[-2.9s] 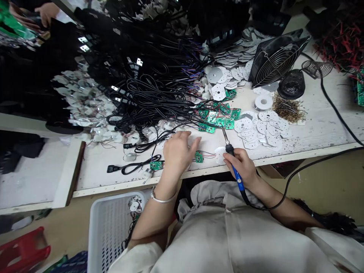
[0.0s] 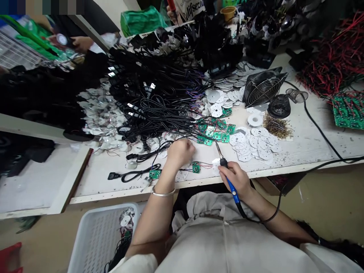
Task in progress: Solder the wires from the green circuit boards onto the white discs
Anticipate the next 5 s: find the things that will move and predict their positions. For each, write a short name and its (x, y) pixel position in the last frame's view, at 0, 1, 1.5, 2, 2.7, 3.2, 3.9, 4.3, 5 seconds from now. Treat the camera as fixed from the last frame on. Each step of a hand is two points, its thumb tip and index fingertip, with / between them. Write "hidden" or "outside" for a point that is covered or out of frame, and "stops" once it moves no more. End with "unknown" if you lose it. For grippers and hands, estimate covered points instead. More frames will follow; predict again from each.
blue soldering iron: (229, 179) (232, 177) (251, 185) (250, 184) (248, 185) (246, 187) (256, 158) (242, 146) (235, 159)
white disc: (216, 165) (217, 166) (218, 166) (218, 166) (218, 166) (218, 166) (218, 166) (194, 163) (184, 168)
left hand: (190, 146)/(190, 149) (211, 168)/(212, 170) (210, 168)/(212, 170) (210, 168)/(212, 171) (210, 168)/(212, 171) (210, 169)/(212, 171) (210, 168)/(212, 171) (184, 169)/(186, 169) (203, 151)/(199, 145)
right hand: (223, 171)/(217, 168) (225, 172)/(221, 167) (240, 180)/(234, 178) (239, 179)/(234, 178) (237, 180)/(232, 179) (236, 183)/(230, 183) (247, 152)/(243, 146) (237, 145)/(232, 137) (224, 159)/(226, 151)

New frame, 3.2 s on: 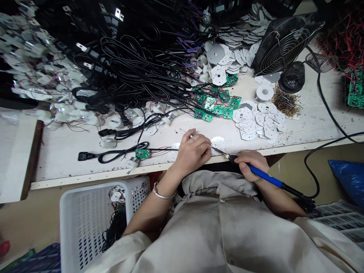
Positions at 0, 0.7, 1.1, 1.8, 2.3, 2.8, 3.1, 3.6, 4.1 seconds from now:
blue soldering iron: (251, 167) (266, 137) (245, 123) (238, 137) (240, 146) (323, 141) (318, 139) (324, 148) (230, 157)
white disc: (218, 145) (218, 145) (190, 141) (178, 147) (167, 152) stops
white disc: hidden hidden hidden (229, 143) (216, 141) (216, 141) (216, 141) (216, 141) (214, 145)
green circuit board with black cable: (199, 113) (199, 113) (199, 113) (196, 120) hidden hidden hidden hidden hidden
left hand: (208, 148)/(211, 150) (209, 147)/(211, 150) (178, 148)/(180, 148) (200, 128)/(194, 121) (200, 137)/(201, 133) (204, 138)/(204, 138) (206, 139)/(205, 142) (209, 141)/(208, 143) (210, 145)/(210, 149)
right hand: (240, 163)/(234, 163) (255, 130)/(253, 123) (240, 122)/(235, 113) (226, 137)/(230, 128) (233, 145)/(231, 135) (325, 123)/(311, 123) (318, 122)/(306, 121) (329, 130)/(317, 126) (221, 155)/(218, 146)

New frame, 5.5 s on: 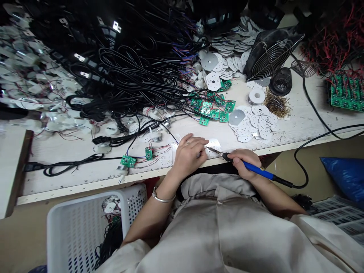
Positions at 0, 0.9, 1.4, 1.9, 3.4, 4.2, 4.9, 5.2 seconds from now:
blue soldering iron: (246, 165) (257, 163) (257, 163) (253, 163) (252, 163) (253, 164) stops
right hand: (234, 159)/(227, 158) (247, 155)/(238, 153) (246, 155)/(237, 154) (242, 156)/(233, 155) (243, 157)/(234, 154) (243, 158)/(235, 154) (240, 159)/(232, 157) (240, 160)/(232, 157)

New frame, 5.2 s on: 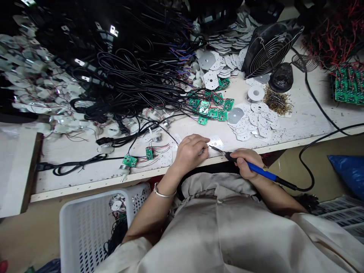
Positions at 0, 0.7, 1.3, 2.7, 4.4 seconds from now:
blue soldering iron: (249, 165) (250, 163) (238, 159) (231, 157) (231, 160)
left hand: (206, 146)/(207, 150) (206, 146)/(207, 150) (207, 144)/(209, 147) (208, 146)/(207, 147) (78, 124)/(93, 119)
right hand: (238, 159)/(230, 156) (241, 157)/(234, 152) (229, 159)/(226, 149) (224, 154)/(222, 145) (222, 156)/(220, 151)

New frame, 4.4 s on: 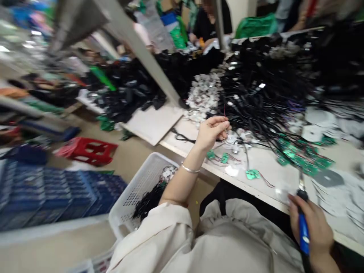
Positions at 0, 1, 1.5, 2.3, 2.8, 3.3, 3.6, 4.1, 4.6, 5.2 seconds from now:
blue soldering iron: (303, 216) (305, 212) (306, 212) (343, 243) (342, 241) (350, 247) (361, 253) outside outside outside
white disc: (283, 194) (286, 185) (285, 186) (288, 187) stops
green circuit board with black cable: (253, 174) (253, 169) (254, 166) (255, 166) (254, 166) (256, 166) hidden hidden hidden (260, 166)
left hand: (232, 123)/(229, 122) (280, 176)/(274, 177) (277, 187)/(276, 189) (276, 184)/(273, 187) (275, 184)/(273, 187) (274, 183)/(273, 187) (275, 184)/(274, 187) (278, 182)/(282, 185) (278, 183)/(281, 185) (278, 184)/(281, 187)
right hand: (290, 204)/(293, 196) (296, 200)/(297, 190) (297, 201)/(295, 190) (325, 224)/(314, 216) (323, 223)/(311, 213) (330, 224)/(315, 215) (340, 230)/(322, 218) outside outside outside/(360, 226)

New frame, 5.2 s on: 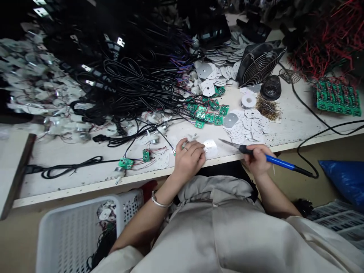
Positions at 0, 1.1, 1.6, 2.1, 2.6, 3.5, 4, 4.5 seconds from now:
blue soldering iron: (265, 157) (247, 158) (253, 157) hidden hidden (246, 127) (240, 127) (233, 144)
white disc: (210, 148) (210, 148) (210, 148) (210, 148) (210, 148) (188, 151) (166, 154) hidden
green circuit board with black cable: (184, 145) hidden hidden hidden hidden hidden (157, 166) (157, 166)
green circuit board with black cable: (200, 124) (200, 124) (200, 124) (200, 124) (200, 124) (200, 124) (190, 132) (180, 141)
grey-faced white disc: (230, 121) (230, 121) (230, 121) (230, 121) (230, 121) (230, 121) (231, 119) (220, 135)
left hand: (202, 151)/(205, 153) (203, 152)/(203, 155) (203, 152)/(204, 155) (207, 156)/(207, 156) (205, 156)/(205, 157) (184, 147)/(183, 144) (201, 138)/(193, 133) (196, 149)/(201, 148)
right hand: (256, 147)/(248, 147) (233, 153)/(228, 156) (241, 150)/(234, 150) unknown

